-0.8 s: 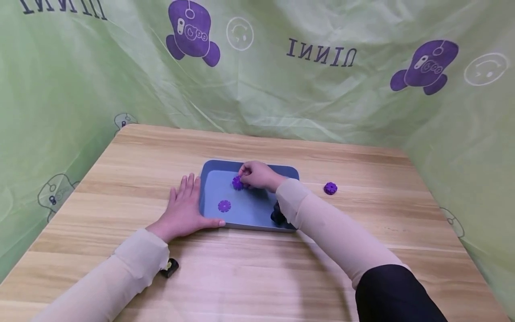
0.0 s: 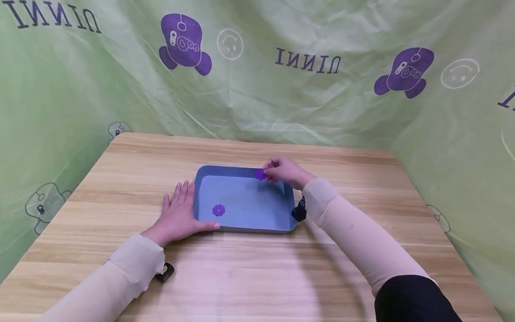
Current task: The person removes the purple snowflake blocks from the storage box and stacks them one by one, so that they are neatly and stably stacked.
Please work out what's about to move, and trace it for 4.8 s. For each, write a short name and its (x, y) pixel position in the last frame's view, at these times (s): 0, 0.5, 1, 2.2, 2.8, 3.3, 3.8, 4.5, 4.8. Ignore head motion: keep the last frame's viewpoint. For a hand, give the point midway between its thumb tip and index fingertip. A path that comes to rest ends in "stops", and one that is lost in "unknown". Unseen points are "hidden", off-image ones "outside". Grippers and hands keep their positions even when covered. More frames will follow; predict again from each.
purple snowflake block: (261, 174) (277, 169) (291, 168) (327, 180) (326, 186) stops
right hand: (263, 173) (280, 167) (296, 167) (331, 180) (330, 186) stops

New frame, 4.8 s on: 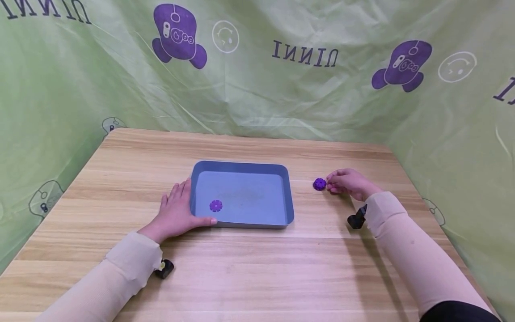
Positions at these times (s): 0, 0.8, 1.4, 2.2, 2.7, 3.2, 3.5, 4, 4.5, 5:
purple snowflake block: (216, 206) (216, 206) (216, 206) (214, 207) (215, 201) (219, 188) (234, 185) (260, 180) (277, 178) (289, 176)
right hand: (328, 181) (282, 171) (239, 186) (214, 203) (217, 200) (222, 185) (236, 182) (264, 179) (280, 176) (294, 174)

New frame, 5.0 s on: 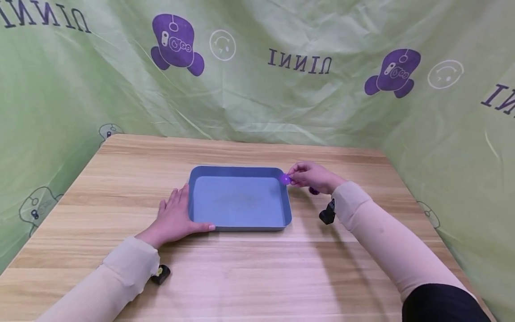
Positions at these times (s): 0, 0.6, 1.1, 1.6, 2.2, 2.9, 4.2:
purple snowflake block: (286, 180) (300, 178) (310, 176) (319, 179) (319, 183) (318, 187) (317, 187)
right hand: (291, 178) (305, 176) (315, 176) (323, 179) (325, 183) stops

